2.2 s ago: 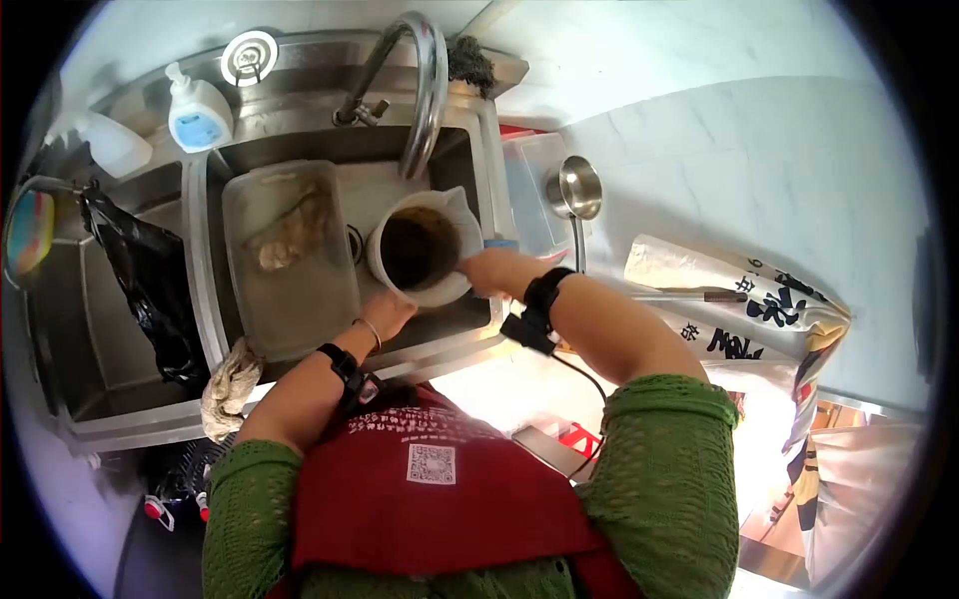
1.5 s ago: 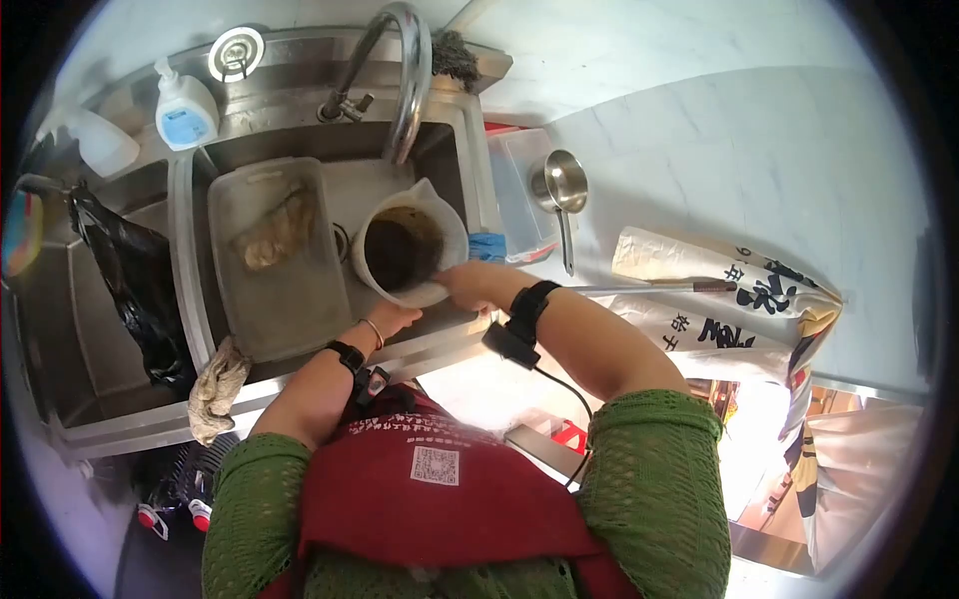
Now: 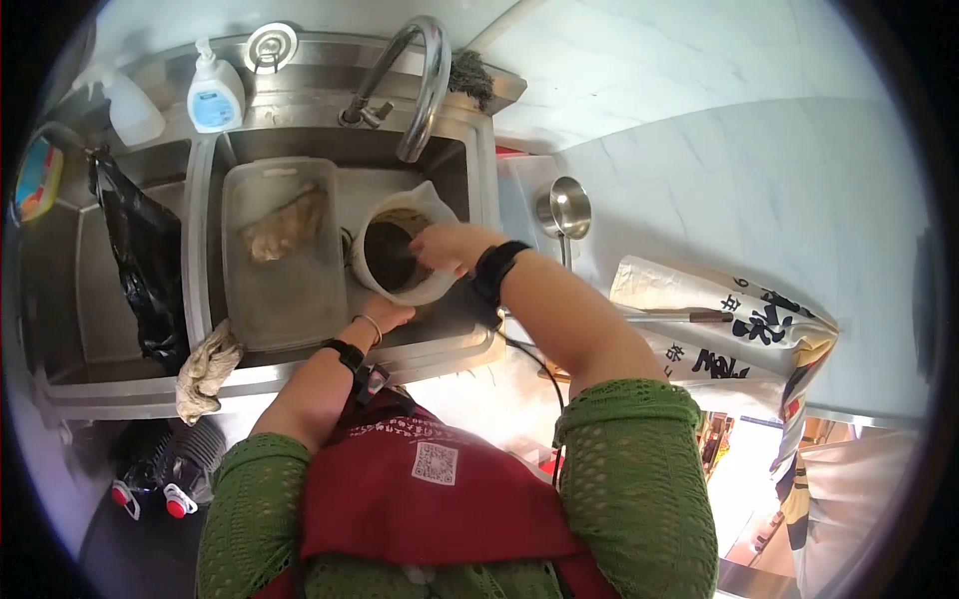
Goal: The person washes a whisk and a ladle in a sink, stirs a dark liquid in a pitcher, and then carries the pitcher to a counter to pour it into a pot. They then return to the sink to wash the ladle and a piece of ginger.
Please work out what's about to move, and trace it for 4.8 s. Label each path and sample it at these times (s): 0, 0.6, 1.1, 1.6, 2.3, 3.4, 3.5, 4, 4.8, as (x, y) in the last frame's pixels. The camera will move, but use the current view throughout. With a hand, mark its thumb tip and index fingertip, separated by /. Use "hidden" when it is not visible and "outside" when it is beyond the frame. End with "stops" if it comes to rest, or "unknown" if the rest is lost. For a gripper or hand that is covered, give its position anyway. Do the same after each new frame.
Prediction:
steel balloon whisk: (408, 243) (400, 265) (428, 264) (463, 299) (458, 304) (416, 246) (403, 267) (421, 261) (442, 307)
left hand: (413, 313)/(405, 316) (410, 312)/(402, 315) (402, 312)/(389, 313) (377, 312)/(361, 303) (306, 308)/(303, 303) (273, 339)/(270, 334) (276, 337)/(272, 332) (289, 347)/(284, 339) (279, 349)/(274, 344)
right hand: (431, 264)/(419, 259) (430, 273)/(427, 277) (459, 281)/(447, 264) (512, 349)/(499, 317) (512, 370)/(502, 337) (447, 259)/(441, 257) (423, 274)/(415, 273) (432, 265)/(423, 262) (503, 343)/(486, 316)

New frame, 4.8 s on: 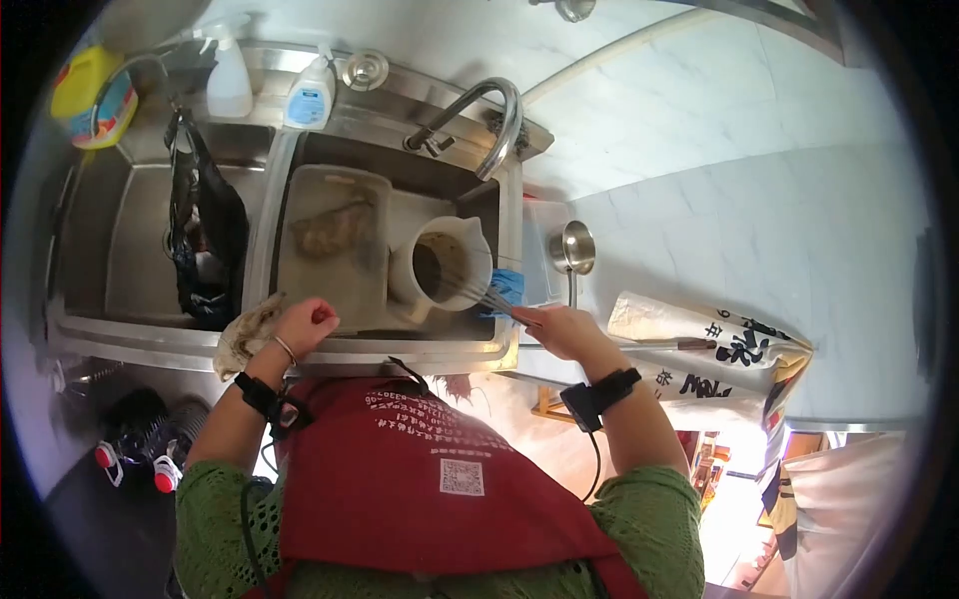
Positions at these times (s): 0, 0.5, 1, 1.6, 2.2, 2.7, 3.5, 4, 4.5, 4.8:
steel balloon whisk: (484, 298) (498, 284) (362, 285) (349, 275) (324, 268) (335, 275) (411, 96) (482, 5) outside outside
left hand: (333, 321)/(329, 316) (297, 319)/(293, 315) (273, 333)/(268, 328) (298, 343)/(291, 335) (288, 338)/(284, 328) (278, 343)/(272, 336) (274, 320)/(270, 312) stops
right hand: (530, 329)/(517, 309) (548, 345)/(537, 317) (383, 317)/(372, 297) (364, 306)/(362, 285) (334, 296)/(337, 287) (349, 296)/(342, 283) (472, 60)/(439, 61) outside outside outside

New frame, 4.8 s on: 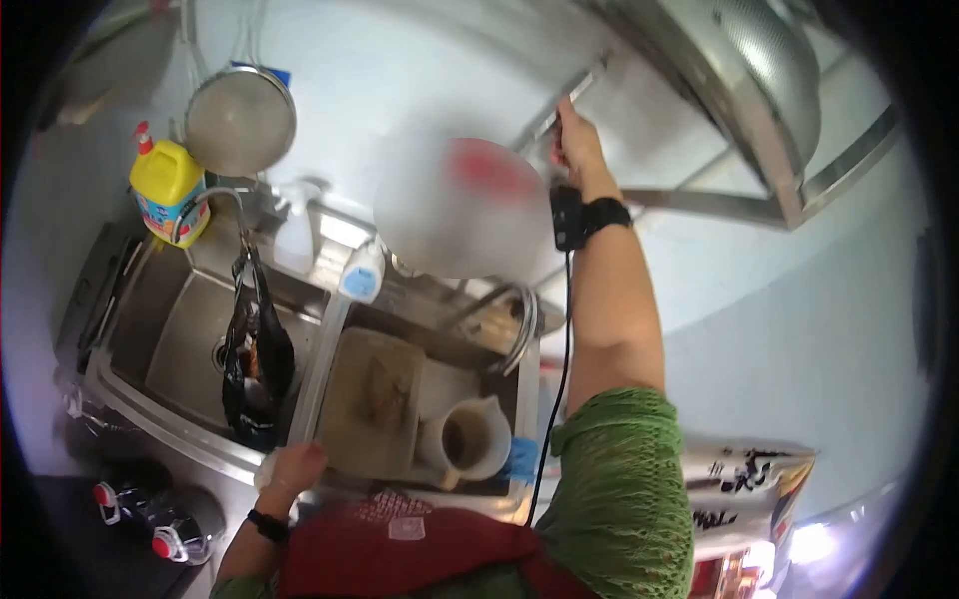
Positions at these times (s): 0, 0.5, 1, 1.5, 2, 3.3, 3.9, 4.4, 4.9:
translucent plastic pitcher: (468, 439) (468, 439) (479, 418) (585, 484) outside outside outside outside outside
steel balloon whisk: (527, 141) (521, 165) stops
left hand: (324, 460)/(317, 452) (426, 474)/(423, 469) (470, 447)/(461, 451) (572, 501)/(554, 509) outside/(644, 597) (702, 598)/outside outside outside outside
right hand: (559, 98)/(549, 122) (596, 420)/(589, 415) (542, 589)/(538, 587) outside outside outside outside outside outside

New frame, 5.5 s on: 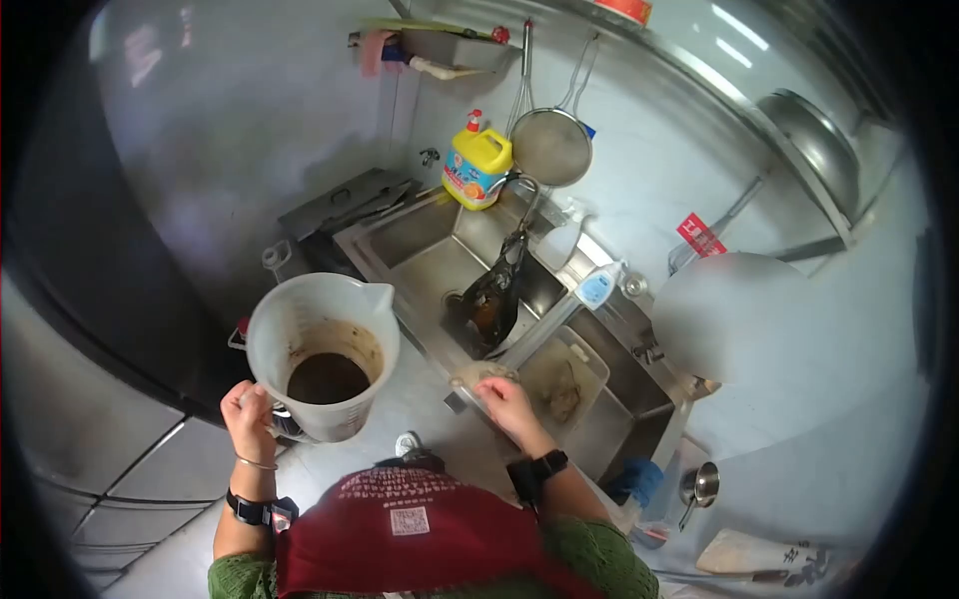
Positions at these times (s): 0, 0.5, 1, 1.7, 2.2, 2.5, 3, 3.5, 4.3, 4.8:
translucent plastic pitcher: (324, 353) (344, 186) (411, 136) (400, 157) (379, 151) (381, 155) (383, 156) (392, 162) (494, 242) (630, 550)
left hand: (260, 386)/(254, 411) (281, 193)/(280, 220) (360, 133)/(355, 143) (349, 151)/(346, 156) (329, 146)/(327, 146) (331, 147)/(328, 145) (334, 147)/(333, 145) (339, 161)/(338, 158) (440, 200)/(443, 211) (623, 495)/(618, 496)
right hand: (481, 387)/(480, 388) (470, 217)/(469, 216) (482, 153)/(485, 154) (431, 56)/(428, 43) (398, 29)/(411, 10) (397, 22)/(413, 4) (391, 26)/(409, 5) (394, 36)/(405, 17) (563, 351)/(569, 347) outside

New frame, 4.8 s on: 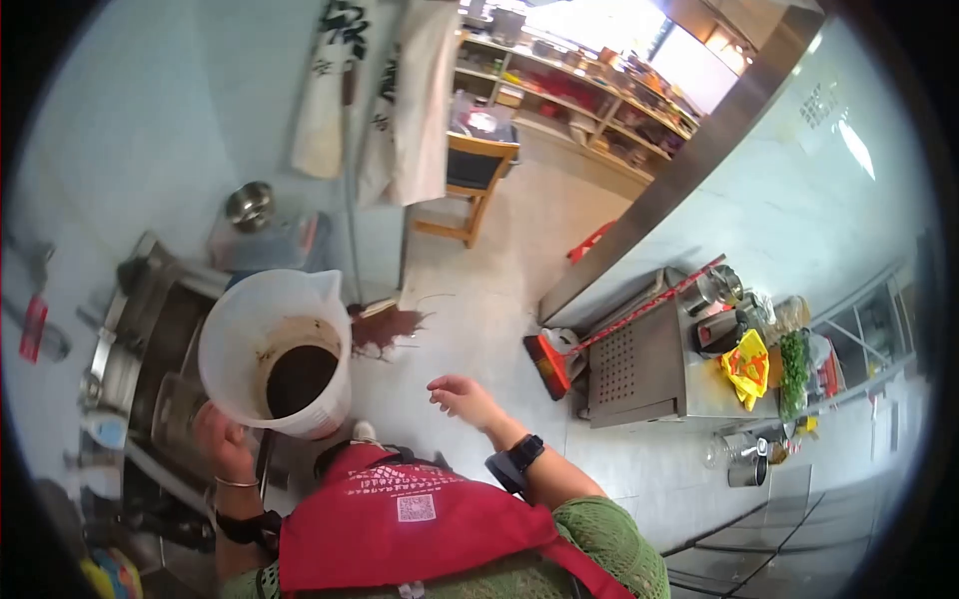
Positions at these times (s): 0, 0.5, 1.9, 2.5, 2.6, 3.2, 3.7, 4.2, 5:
translucent plastic pitcher: (279, 353) (506, 182) (557, 61) (514, 33) (508, 30) (489, 20) stops
left hand: (220, 414)/(225, 414) (466, 162)/(462, 167) (550, 52)/(549, 55) (511, 29)/(512, 32) (505, 26)/(506, 29) (487, 18)/(488, 20) (483, 18)/(484, 21) (480, 18)/(481, 21) (475, 26)/(475, 27)
right hand: (436, 394)/(430, 390) (542, 293)/(538, 295) (611, 168)/(612, 172) (538, 73)/(537, 75) (533, 71)/(531, 73) (516, 44)/(515, 44) stops

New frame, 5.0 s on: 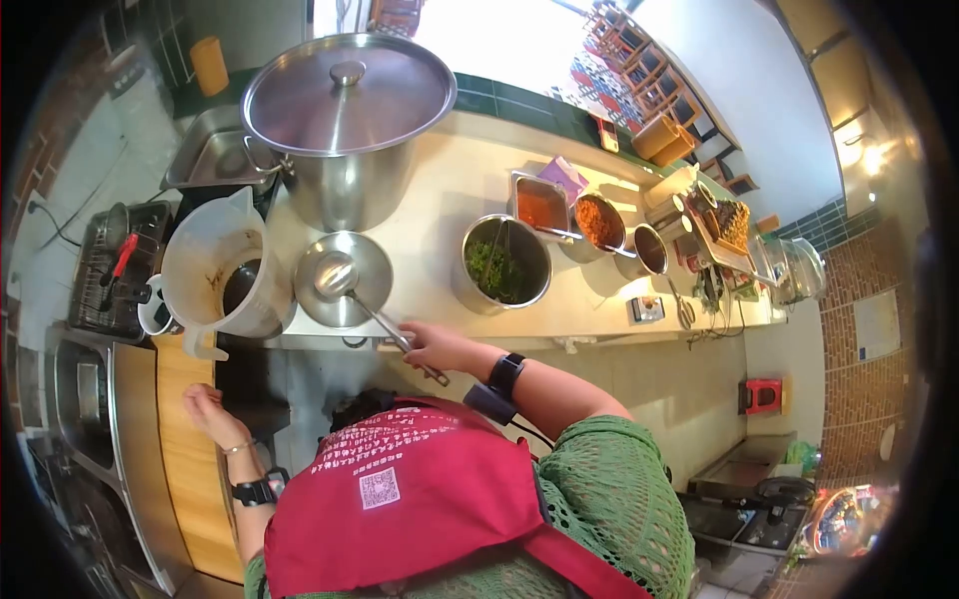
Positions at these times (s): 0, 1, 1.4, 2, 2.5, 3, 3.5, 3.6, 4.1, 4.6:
long steel ladle: (372, 311) (441, 474) outside outside outside hidden hidden hidden hidden hidden
left hand: (201, 386)/(206, 385) (477, 547)/(478, 547) outside outside outside unknown
right hand: (409, 360)/(401, 328) (480, 509)/(452, 493) outside outside outside unknown

